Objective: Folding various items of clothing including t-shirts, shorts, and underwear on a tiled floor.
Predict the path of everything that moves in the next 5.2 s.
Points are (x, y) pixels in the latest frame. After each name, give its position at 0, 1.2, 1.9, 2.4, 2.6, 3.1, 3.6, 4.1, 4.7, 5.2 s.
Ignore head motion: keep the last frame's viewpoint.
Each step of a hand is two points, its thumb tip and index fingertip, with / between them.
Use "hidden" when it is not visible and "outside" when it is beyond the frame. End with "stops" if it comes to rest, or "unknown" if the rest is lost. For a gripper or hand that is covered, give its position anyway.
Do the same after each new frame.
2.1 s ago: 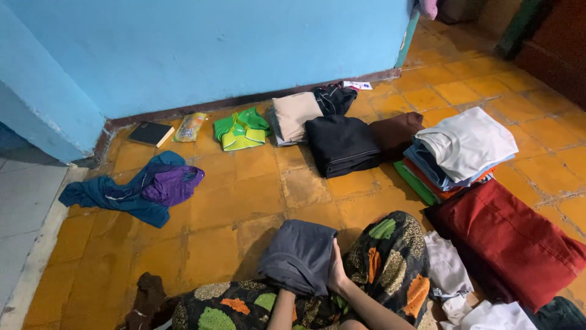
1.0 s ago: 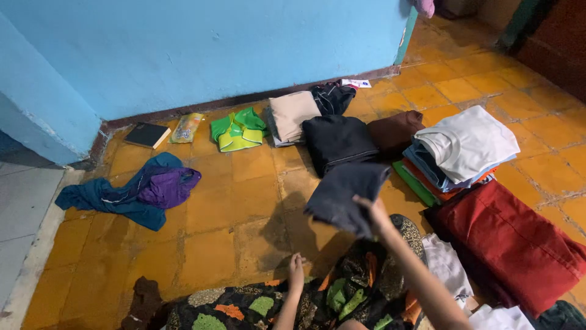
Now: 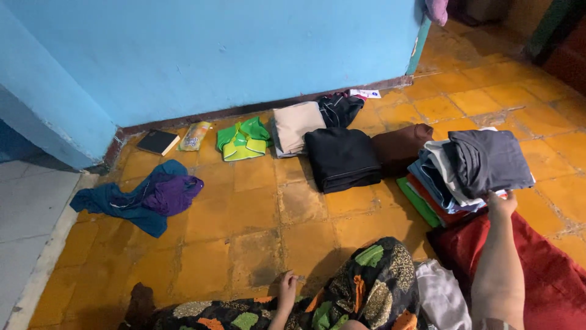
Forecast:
purple underwear: (174, 194) (174, 194) (174, 194) (174, 194) (174, 194) (174, 194) (174, 194) (174, 194) (186, 194) (209, 232)
teal garment: (124, 203) (124, 203) (124, 203) (124, 203) (124, 203) (124, 203) (124, 203) (124, 203) (138, 204) (158, 249)
navy underwear with white trim: (137, 195) (137, 195) (137, 195) (137, 195) (137, 195) (137, 195) (137, 195) (137, 195) (144, 191) (166, 235)
left hand: (297, 271)/(296, 266) outside/(109, 328) outside outside outside/(138, 326) (193, 289)/(174, 279) (211, 284)/(183, 276) (212, 283)/(186, 273) (208, 281)/(183, 270) (192, 290)/(169, 281)
right hand: (487, 190)/(506, 182) (229, 242)/(224, 219) outside/(130, 311) (151, 324)/(145, 304) (165, 311)/(160, 296) (167, 301)/(166, 287) (188, 271)/(186, 251) (187, 246)/(176, 231) (199, 249)/(198, 241) (228, 290)/(225, 281)

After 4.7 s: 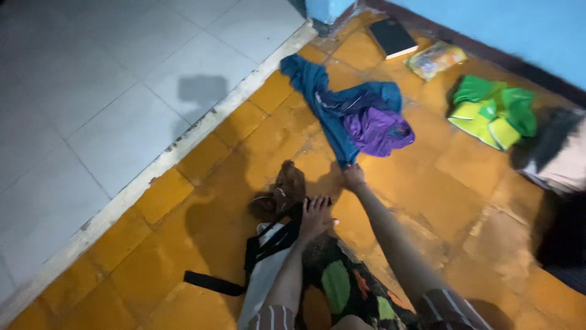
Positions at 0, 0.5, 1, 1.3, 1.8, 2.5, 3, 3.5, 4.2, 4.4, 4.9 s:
purple underwear: (378, 131) (376, 190) (382, 210) (392, 233) (383, 233) (383, 233) (376, 229) (385, 241) (419, 283) (448, 304) (513, 323)
teal garment: (331, 105) (321, 159) (320, 170) (330, 175) (321, 176) stops
navy underwear with white trim: (348, 101) (339, 158) (345, 174) (356, 188) (349, 192) stops
left hand: (340, 221)/(328, 194) (326, 219)/(317, 198) (309, 223)/(311, 208) (313, 223)/(315, 207) (313, 188)/(319, 181) (397, 261)/(401, 235) (392, 255)/(396, 234) (410, 264)/(408, 253) (427, 273)/(428, 275) (446, 267)/(447, 272) (507, 287)/(504, 295)
right hand: (339, 179)/(343, 170) (338, 232)/(340, 222) (339, 243)/(342, 236) (343, 252)/(340, 242) (385, 262)/(379, 259) (461, 274)/(465, 262) (435, 274)/(437, 264) (427, 274)/(431, 261) (434, 268)/(436, 259) (462, 269)/(450, 260) (495, 279)/(510, 257)

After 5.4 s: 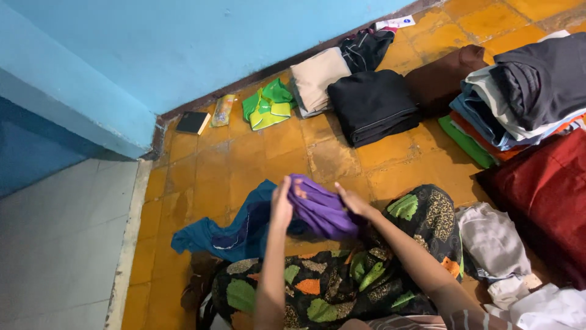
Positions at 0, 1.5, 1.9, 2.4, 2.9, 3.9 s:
purple underwear: (320, 208) (320, 208) (316, 211) (307, 209) (308, 207) (316, 230)
left hand: (283, 178)/(298, 183) (289, 242)/(289, 237) (288, 230)/(285, 226) (277, 228)/(278, 222) (272, 226)/(272, 219) (268, 226)/(263, 223)
right hand: (337, 185)/(339, 203) (356, 224)/(358, 218) (361, 206)/(363, 207) (347, 206)/(341, 204) (348, 190)/(340, 192) (369, 188)/(374, 179)

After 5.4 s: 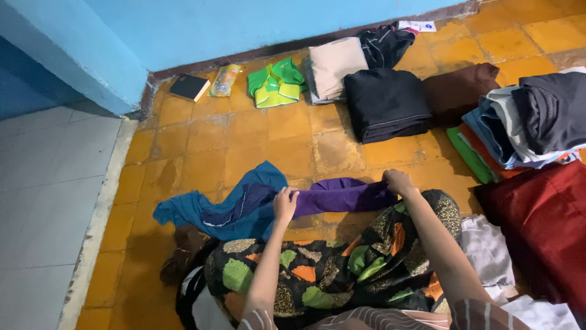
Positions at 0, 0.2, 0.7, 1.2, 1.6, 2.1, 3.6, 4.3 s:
purple underwear: (341, 197) (340, 190) (334, 189) (332, 194) (334, 196) (337, 197) (334, 203) (329, 189)
left hand: (299, 191)/(296, 190) (298, 183)/(294, 183) (300, 204)/(297, 209) (290, 197)/(284, 200) (330, 200)/(326, 191) (335, 198)/(329, 192) (333, 190)/(332, 181) (297, 187)/(319, 190)
right hand: (387, 183)/(383, 180) (384, 176)/(380, 172) (382, 180)/(389, 185) (369, 165)/(367, 159) (359, 193)/(349, 184) (360, 201)/(349, 191) (333, 204)/(329, 195) (323, 185)/(318, 185)

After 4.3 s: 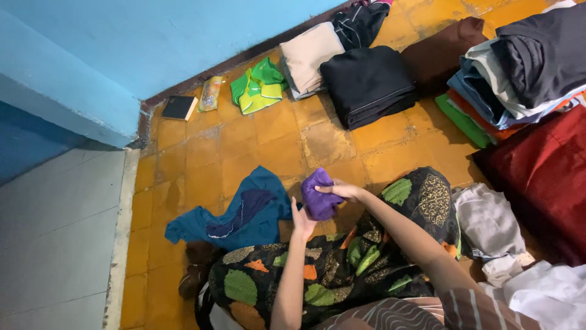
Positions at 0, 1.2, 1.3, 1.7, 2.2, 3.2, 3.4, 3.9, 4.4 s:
purple underwear: (320, 193) (312, 203) (313, 202) (334, 170) (506, 204) (456, 240) stops
left hand: (292, 194)/(317, 191) (296, 204)/(308, 197) (297, 203)/(308, 197) (292, 205)/(310, 195) (296, 206)/(312, 196) (260, 193)/(270, 184) (243, 197)/(247, 192) (270, 221)/(259, 208) (278, 218)/(265, 207)
right hand: (314, 189)/(313, 189) (315, 198)/(322, 208) (314, 197)/(317, 203) (338, 165)/(337, 168) (510, 210)/(519, 201) (476, 179)/(515, 174) (400, 156)/(419, 153) (334, 227)/(329, 211) (332, 221)/(330, 210)

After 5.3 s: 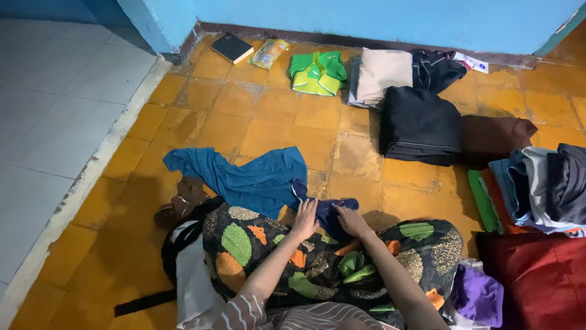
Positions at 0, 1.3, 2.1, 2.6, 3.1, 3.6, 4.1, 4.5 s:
navy underwear with white trim: (328, 213) (331, 203) (332, 204) (350, 135) (337, 176) (327, 182) (337, 175) (368, 153)
left hand: (318, 219)/(317, 196) (316, 202)/(319, 193) (299, 199)/(292, 181) (311, 137)/(302, 134) (315, 190)/(309, 182) (292, 171)/(297, 181) (292, 159)/(298, 157) (329, 141)/(331, 137)
right hand: (338, 214)/(334, 201) (362, 212)/(362, 205) (370, 214)/(382, 204) (386, 153)/(399, 134) (366, 200)/(369, 182) (359, 201)/(362, 188) (384, 177)/(384, 169) (404, 164)/(423, 156)

